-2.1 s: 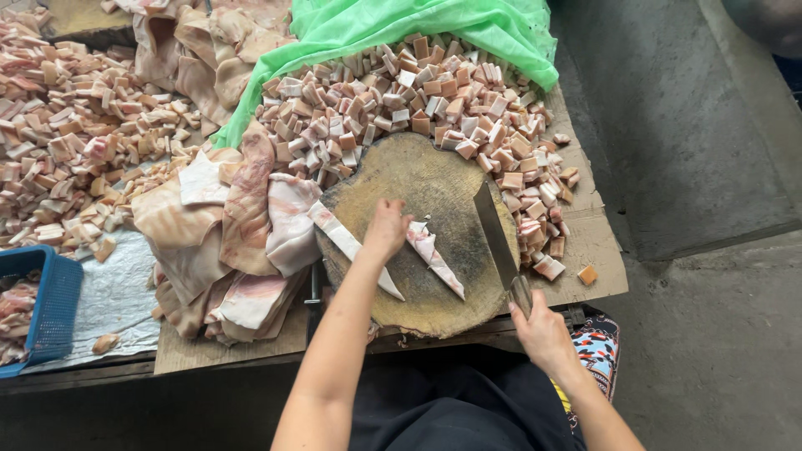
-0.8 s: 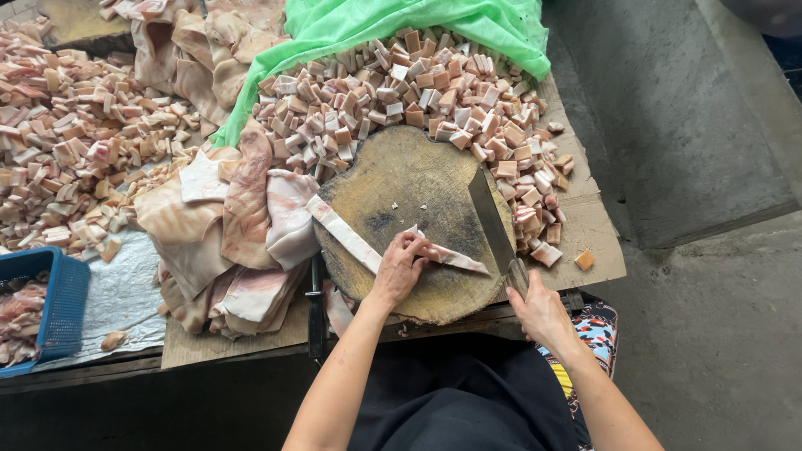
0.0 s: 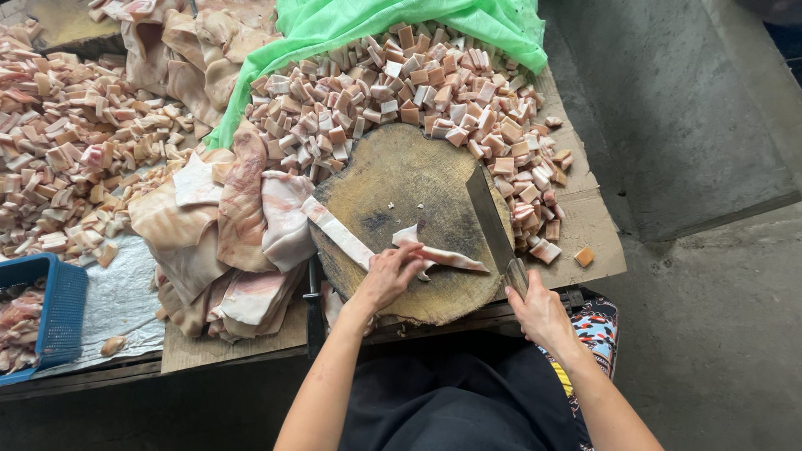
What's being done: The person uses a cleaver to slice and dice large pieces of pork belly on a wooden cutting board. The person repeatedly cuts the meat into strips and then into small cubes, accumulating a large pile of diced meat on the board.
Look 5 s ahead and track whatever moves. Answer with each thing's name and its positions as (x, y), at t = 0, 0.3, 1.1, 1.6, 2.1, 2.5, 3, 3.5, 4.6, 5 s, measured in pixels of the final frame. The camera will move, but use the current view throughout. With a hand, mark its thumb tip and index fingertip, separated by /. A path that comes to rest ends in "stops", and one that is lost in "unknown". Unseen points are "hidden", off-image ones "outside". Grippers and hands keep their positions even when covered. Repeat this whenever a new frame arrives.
steel cleaver: (493, 225) (492, 225) (498, 226) (481, 242) (479, 229) (473, 241) (461, 231) (447, 215) (494, 204) (501, 206)
short ragged pork strip: (444, 257) (448, 255) (463, 262) (454, 250) (449, 245) (447, 246) (443, 251) (442, 251) (461, 244) (461, 244)
small pork trimming: hidden hidden hidden hidden hidden hidden hidden hidden (247, 347) outside
left hand: (422, 265)/(421, 250) (439, 258)/(425, 229) (446, 249)/(443, 244) (447, 245)/(441, 240) (443, 246)/(443, 246) (442, 246)/(440, 244) (438, 246)/(436, 248) (435, 248)/(434, 245) (239, 343)/(240, 343) (27, 370)/outside
right hand: (507, 287)/(525, 286) (507, 289)/(526, 288) (513, 283)/(522, 285) (502, 301)/(505, 309) (492, 282)/(494, 290) (491, 303)/(500, 303) (484, 292)/(493, 290) (467, 270)/(480, 273) (512, 265)/(531, 265) (516, 265)/(536, 266)

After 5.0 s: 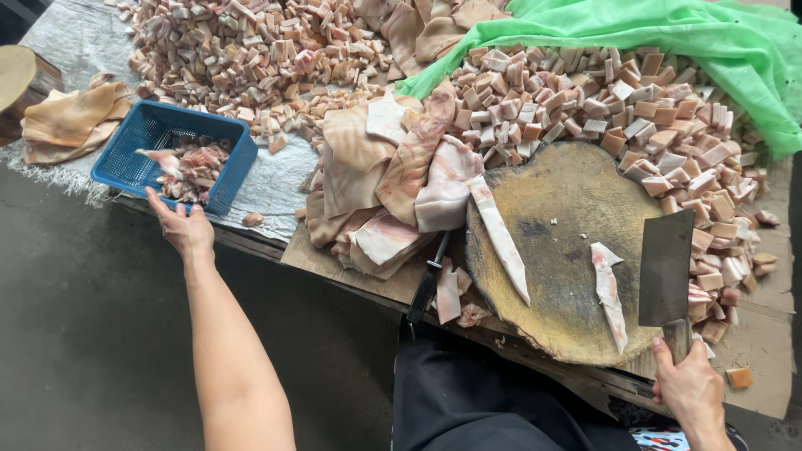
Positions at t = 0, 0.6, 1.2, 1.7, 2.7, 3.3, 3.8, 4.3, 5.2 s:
steel cleaver: (665, 271) (670, 282) (659, 290) (605, 260) (654, 212) (649, 211) (607, 241) (566, 251) (606, 277)
short ragged pork strip: (609, 294) (609, 294) (583, 279) (578, 287) (578, 289) (577, 288) (571, 286) (562, 286) hidden
bunch of freshly diced pork: hidden hidden hidden hidden hidden hidden (620, 260) (620, 260) (669, 262)
left hand: (204, 209)/(167, 191) (586, 241)/(582, 224) (530, 264)/(525, 254) (529, 273)/(526, 260) (545, 284)/(538, 272) (550, 284)/(545, 278) (544, 277)/(545, 273) (546, 289)/(544, 279) (473, 184)/(463, 172)
right hand: (653, 337)/(672, 349) (653, 353)/(663, 355) (651, 357)/(660, 364) (606, 330)/(626, 333) (635, 322)/(641, 330) (631, 320)/(641, 320) (609, 330)/(617, 330) (574, 324)/(590, 326) (608, 351)/(625, 355)

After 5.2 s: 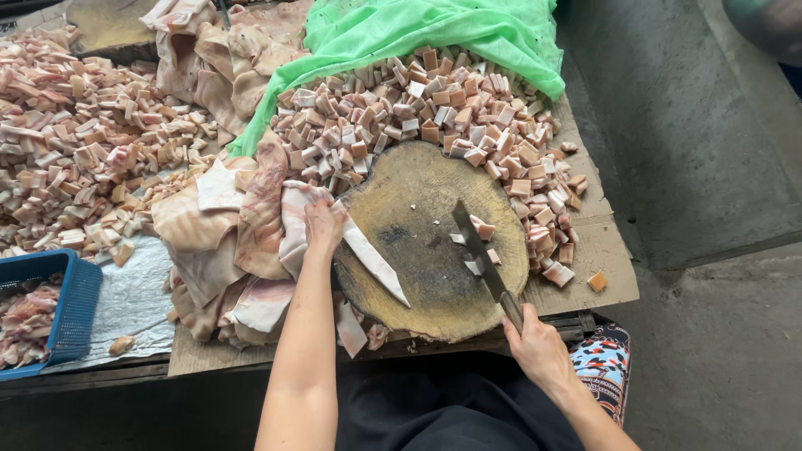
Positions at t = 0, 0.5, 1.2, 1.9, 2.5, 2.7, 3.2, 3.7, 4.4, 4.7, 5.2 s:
steel cleaver: (479, 253) (474, 248) (461, 224) (460, 207) (463, 215) (461, 186) (462, 191) (446, 225) (444, 195) (420, 255) (437, 255)
long white pork strip: (368, 254) (408, 277) (402, 283) (403, 282) (412, 283) (421, 279) (424, 279) (425, 280) (427, 280) (428, 285) hidden
bunch of freshly diced pork: (480, 238) (455, 244) stops
left hand: (344, 213)/(331, 206) (364, 289)/(357, 284) (369, 289)/(360, 286) (377, 290)/(370, 286) (391, 287)/(381, 285) (400, 284)/(391, 281) (407, 286)/(402, 280) (412, 283)/(408, 278) (417, 280)/(417, 274) (419, 280)/(414, 277) (316, 267)/(310, 255)
right hand: (504, 318)/(520, 313) (499, 312)/(510, 304) (487, 288)/(497, 284) (491, 287)/(504, 278) (489, 286)/(498, 292) (483, 286)/(493, 289) (491, 286)/(502, 278) (480, 296)/(491, 298) (479, 294)/(493, 293) (449, 314)/(468, 306) (489, 335)/(495, 319)

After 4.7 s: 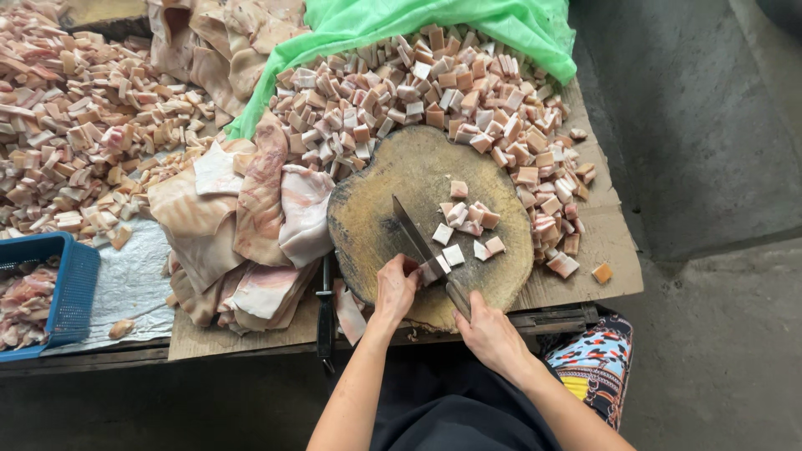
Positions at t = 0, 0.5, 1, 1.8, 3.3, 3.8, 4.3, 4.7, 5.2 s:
steel cleaver: (419, 241) (437, 240) (458, 241) (467, 233) (462, 231) (464, 229) (481, 227) (479, 225) (466, 227)
bunch of freshly diced pork: (467, 220) (467, 220) (461, 221) (487, 218) stops
pale pink pork slab: (306, 213) (306, 213) (303, 207) (305, 205) (235, 214) (216, 220) (434, 234) stops
left hand: (418, 266)/(413, 263) (313, 252)/(307, 239) (326, 256)/(303, 215) (319, 261)/(313, 214) (209, 232)/(181, 234) (203, 195)/(206, 196) (359, 196)/(348, 183) (386, 229)/(379, 235) (405, 232)/(404, 233)
right hand: (448, 300)/(467, 292) (488, 321)/(494, 305) (495, 305)/(510, 302) (495, 295)/(514, 295) (488, 295)/(508, 294) (489, 293)/(508, 290) (494, 287)/(509, 285) (494, 288)/(513, 281) (484, 288)/(503, 283)

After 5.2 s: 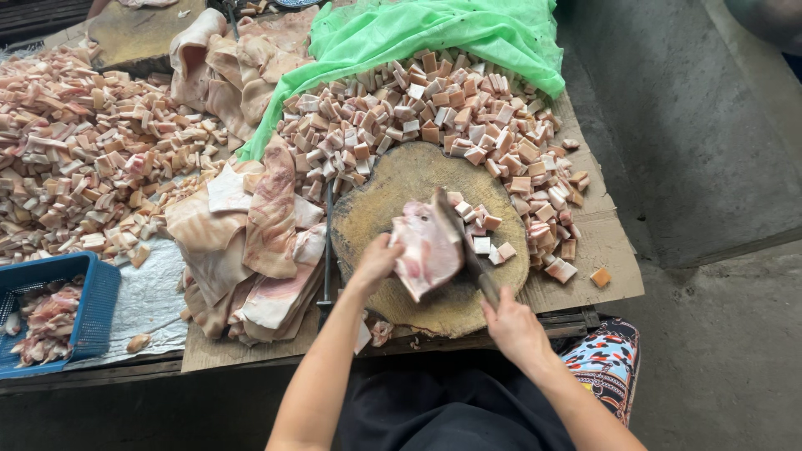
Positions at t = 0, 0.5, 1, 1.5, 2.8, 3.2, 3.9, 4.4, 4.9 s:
steel cleaver: (461, 238) (469, 221) (489, 218) (489, 217) (399, 243) (390, 229) (411, 273) (416, 175) (416, 235)
bunch of freshly diced pork: (481, 228) (491, 220) (499, 219) stops
pale pink pork slab: (427, 248) (368, 216) (441, 259) (421, 256) (416, 234) stops
short white pork strip: hidden hidden hidden hidden hidden (409, 294) (381, 277) (372, 274) (361, 253)
left hand: (404, 245)/(404, 246) (352, 218)/(348, 205) (382, 230)/(378, 221) (378, 235)/(364, 219) (380, 261)/(370, 252) (411, 291)/(400, 275) (392, 284)/(386, 272) (367, 263)/(353, 235) (409, 251)/(395, 239)
right hand: (481, 297)/(500, 292) (502, 275)/(520, 272) (513, 273)/(527, 276) (508, 273)/(527, 269) (428, 299)/(445, 286) (422, 281)/(436, 275) (449, 334)/(461, 317) (468, 279)/(477, 271) (448, 290)/(462, 282)

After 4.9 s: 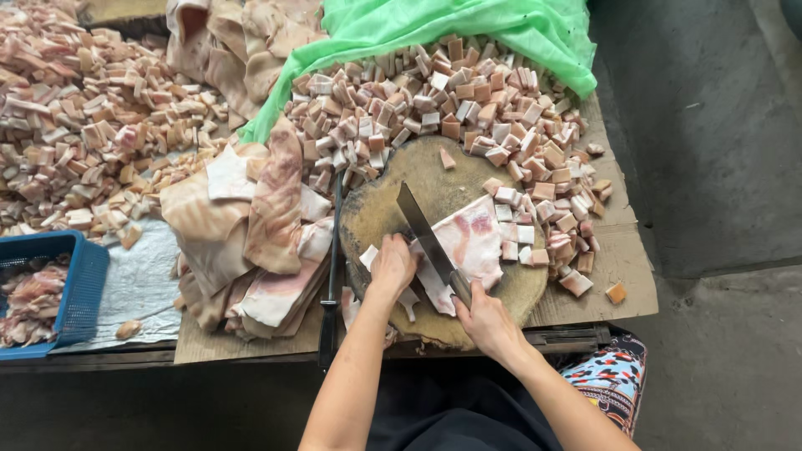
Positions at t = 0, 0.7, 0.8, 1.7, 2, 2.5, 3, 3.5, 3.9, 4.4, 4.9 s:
steel cleaver: (426, 236) (456, 180) (468, 199) (525, 117) (439, 229) (449, 211) (486, 231) (461, 265) (619, 120) (458, 218) (473, 207)
tapered pink pork strip: (432, 282) (435, 293) (440, 295) (400, 288) (407, 269) stops
pink streaked pork strip: hidden hidden hidden hidden (447, 271) (463, 292) (466, 297) (410, 287) (416, 279) stops
left hand: (415, 250)/(402, 236) (400, 267)/(402, 254) (404, 268)/(404, 255) (371, 258)/(364, 231) (409, 250)/(401, 230) (443, 265)/(443, 256) (440, 281)/(440, 268) (388, 264)/(381, 232) (404, 252)/(398, 228) (458, 250)/(446, 239) (439, 247)/(433, 236)
right hand: (456, 296)/(470, 288) (502, 302)/(513, 299) (496, 315)/(509, 311) (520, 280)/(527, 279) (469, 289)/(483, 283) (468, 267)/(482, 274) (510, 333)/(521, 323) (497, 334)/(507, 323) (551, 285)/(562, 278) (483, 284)/(499, 282) (501, 279)/(510, 267)

